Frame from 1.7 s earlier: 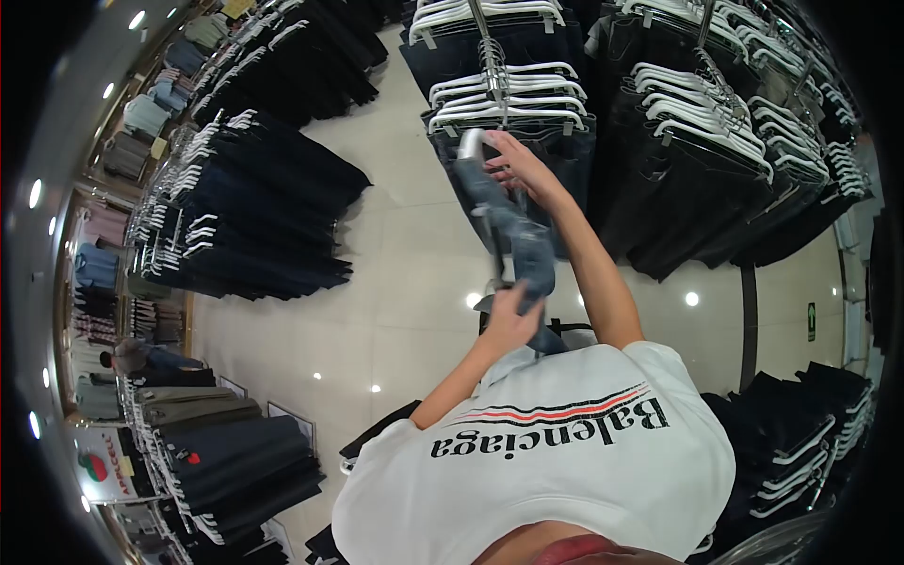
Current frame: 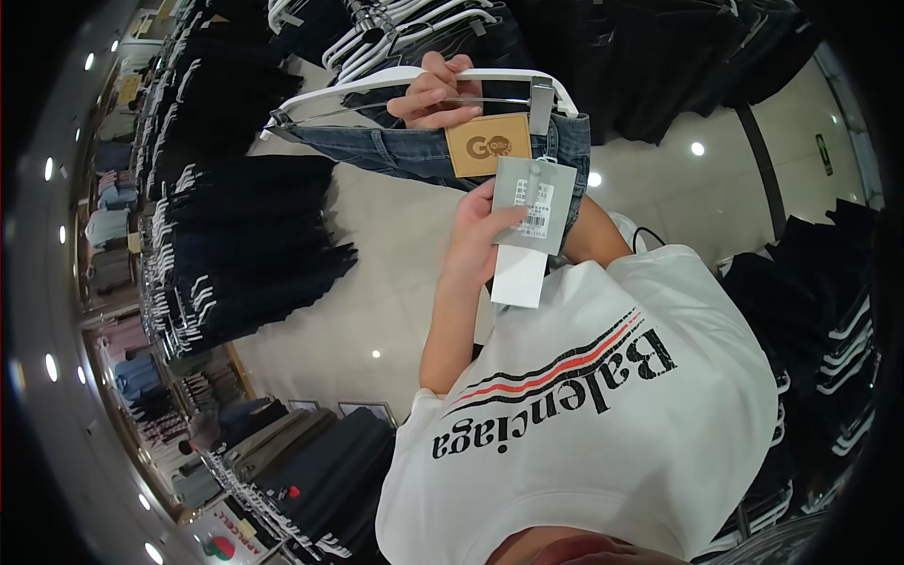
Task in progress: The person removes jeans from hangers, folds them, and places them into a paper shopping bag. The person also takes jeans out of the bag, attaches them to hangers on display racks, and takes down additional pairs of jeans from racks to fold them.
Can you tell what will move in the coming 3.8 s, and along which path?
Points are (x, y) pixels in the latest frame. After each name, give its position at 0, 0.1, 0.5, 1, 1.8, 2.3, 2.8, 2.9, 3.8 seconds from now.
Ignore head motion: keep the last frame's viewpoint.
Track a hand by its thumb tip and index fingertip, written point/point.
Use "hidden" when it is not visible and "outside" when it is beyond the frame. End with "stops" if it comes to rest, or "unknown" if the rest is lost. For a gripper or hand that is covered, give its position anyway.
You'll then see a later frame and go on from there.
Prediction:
blue denim jeans: (424, 155) (424, 157) (421, 165) (439, 145) (414, 196) (425, 106) (452, 113) (466, 137) (537, 256)
white clip hanger: (431, 75) (431, 75) (431, 81) (459, 60) (310, 59) outside outside (410, 17) (496, 276)
left hand: (520, 208)/(526, 181) (528, 207)/(533, 184) (546, 179)/(547, 173) (566, 274)/(570, 220) (405, 259)/(400, 229) (391, 220)/(403, 217) (460, 228)/(455, 223) (473, 235)/(470, 231) (454, 234)/(484, 252)
right hand: (481, 62)/(491, 96) (479, 60)/(489, 94) (475, 57)/(488, 91) (489, 52)/(501, 87) (234, 120)/(245, 56) (213, 29)/(218, 10) (226, 7)/outside outside (534, 278)/(517, 276)

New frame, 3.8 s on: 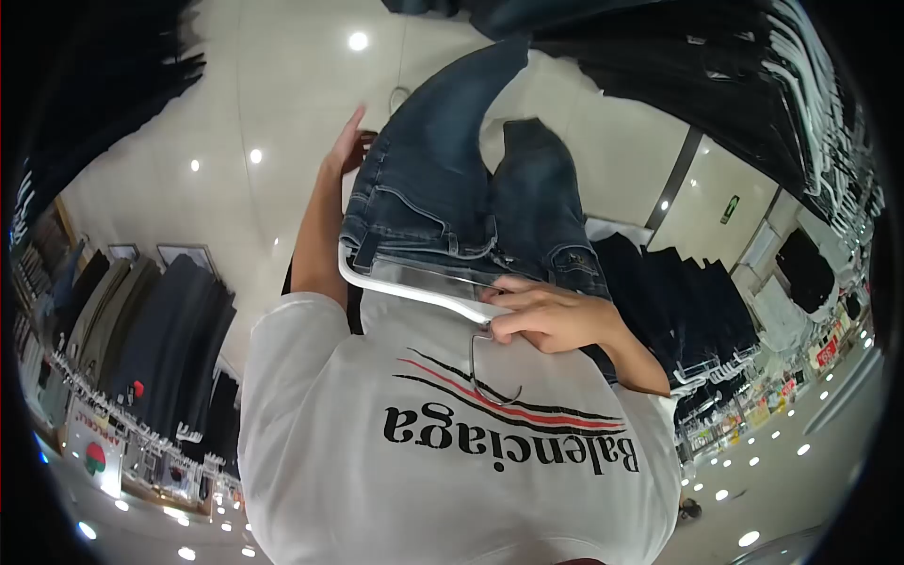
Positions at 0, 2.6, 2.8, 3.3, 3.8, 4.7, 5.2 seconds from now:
blue denim jeans: (473, 205) outside outside outside outside outside (548, 11)
white clip hanger: (480, 314) outside outside outside outside outside hidden
right hand: (522, 330)/(512, 335) outside outside outside outside outside (700, 11)/outside

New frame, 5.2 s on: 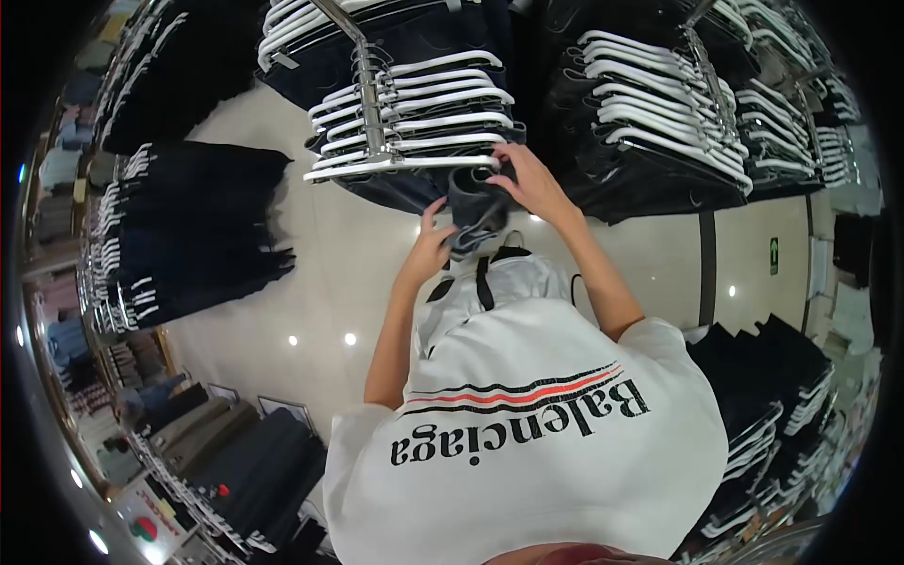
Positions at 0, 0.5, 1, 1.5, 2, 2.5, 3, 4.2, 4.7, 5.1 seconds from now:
blue denim jeans: (473, 209) (479, 212) (486, 236) (362, 297) (266, 404) (249, 458) (259, 505) outside outside outside
white clip hanger: (395, 164) (390, 175) (376, 202) (372, 193) hidden hidden hidden hidden hidden hidden
left hand: (442, 242)/(454, 226) (470, 221)/(475, 203) (458, 285)/(464, 268) (327, 364)/(321, 358) (235, 444)/(229, 440) (275, 515)/(270, 519) (264, 555)/(270, 559) outside outside outside
right hand: (492, 180)/(499, 145) (476, 186)/(474, 171) (457, 223)/(457, 213) (462, 221)/(470, 212) (213, 433)/(214, 433) (193, 452)/(197, 450) (209, 519)/(217, 526) outside outside outside

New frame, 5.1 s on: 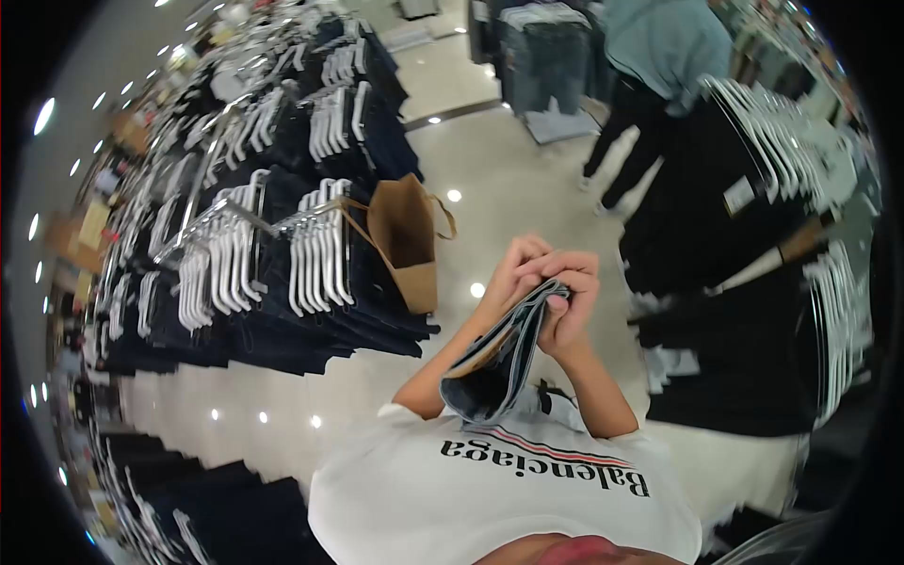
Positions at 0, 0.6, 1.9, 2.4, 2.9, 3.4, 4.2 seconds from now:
blue denim jeans: (501, 356) (462, 176) (474, 131) (529, 185) (507, 353) (554, 236) (550, 194)
left hand: (539, 268)/(538, 267) (471, 211)/(436, 203) (459, 138)/(452, 143) (514, 225)/(501, 242) (570, 366)/(551, 354) (550, 417)/(513, 398) (455, 395)/(438, 369)
right hand: (547, 300)/(552, 278) (474, 107)/(478, 99) (458, 126)/(445, 112) (519, 188)/(488, 183) (510, 391)/(463, 377) (604, 126)/(605, 103) (527, 25)/(489, 28)

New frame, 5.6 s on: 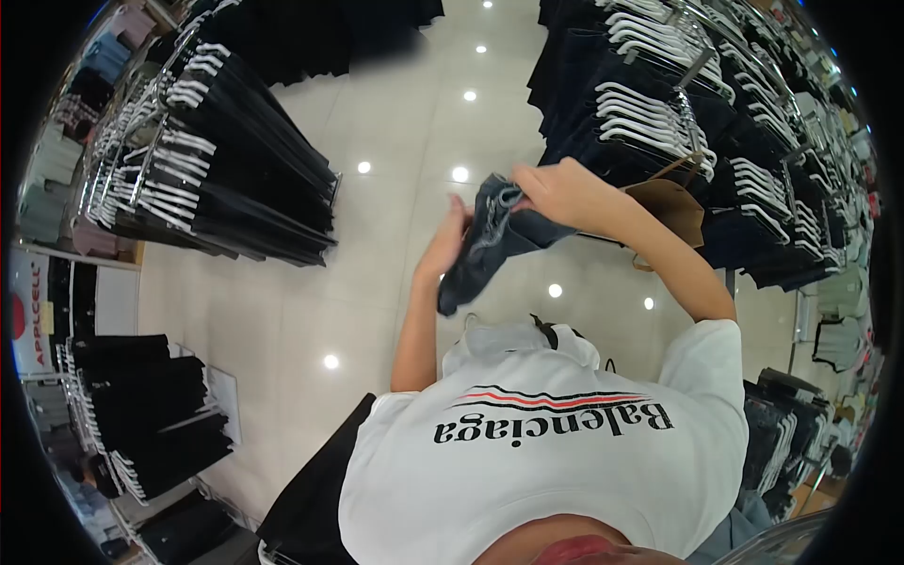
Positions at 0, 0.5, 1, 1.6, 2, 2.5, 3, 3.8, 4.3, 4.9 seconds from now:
blue denim jeans: (494, 237) (430, 193) (471, 293) (575, 285) (645, 284) (648, 247) (614, 246) (597, 251) (598, 247) (603, 253)
brown paper shopping bag: (664, 212) (664, 212) (664, 212) (664, 212) (664, 212) (664, 212) (682, 203) (673, 202) (676, 206) (648, 220)
left hand: (452, 195)/(486, 207) (417, 248)/(435, 237) (471, 276)/(484, 265) (545, 244)/(559, 239) (625, 241)/(634, 235) (656, 234)/(664, 228) (637, 286)/(641, 274) (662, 270)/(658, 259) (660, 269)/(660, 263) (658, 258)/(666, 249)
right hand: (518, 207)/(526, 183) (440, 247)/(432, 234) (494, 374)/(478, 366) (583, 218)/(599, 197) (671, 215)/(670, 231) (644, 202)/(641, 204) (617, 214)/(617, 206) (589, 243)/(584, 240) (599, 259)/(594, 255) (614, 274)/(610, 271)

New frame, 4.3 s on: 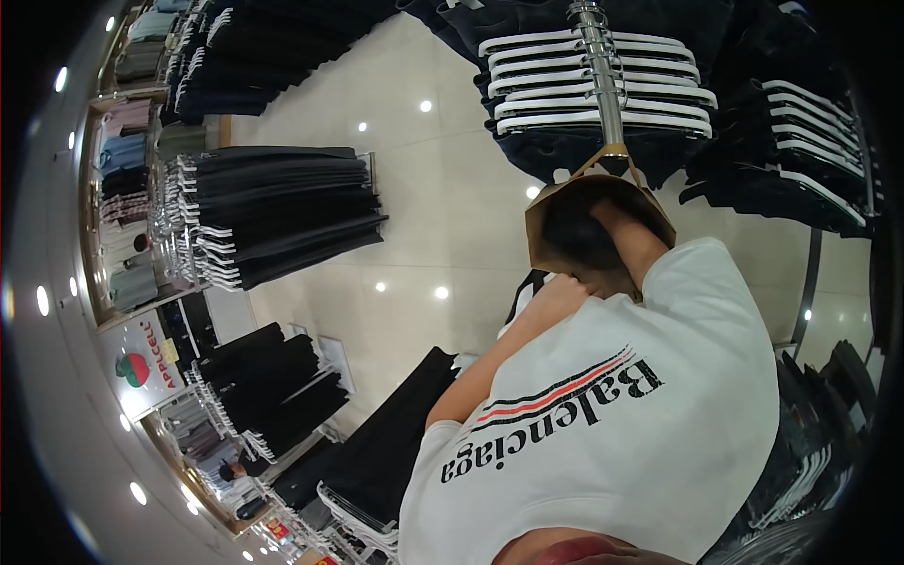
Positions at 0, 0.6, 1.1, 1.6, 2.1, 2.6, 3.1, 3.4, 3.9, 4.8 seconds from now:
brown paper shopping bag: (596, 233) (604, 224) (591, 213) (574, 198) (574, 198) (574, 198) (574, 198) hidden hidden hidden
left hand: (589, 308)/(599, 294) (583, 297)/(603, 279) (447, 265)/(459, 252) (375, 188)/(384, 185) (307, 108)/(309, 125) outside outside outside outside unknown
right hand: (572, 248)/(576, 236) (595, 264)/(599, 253) unknown

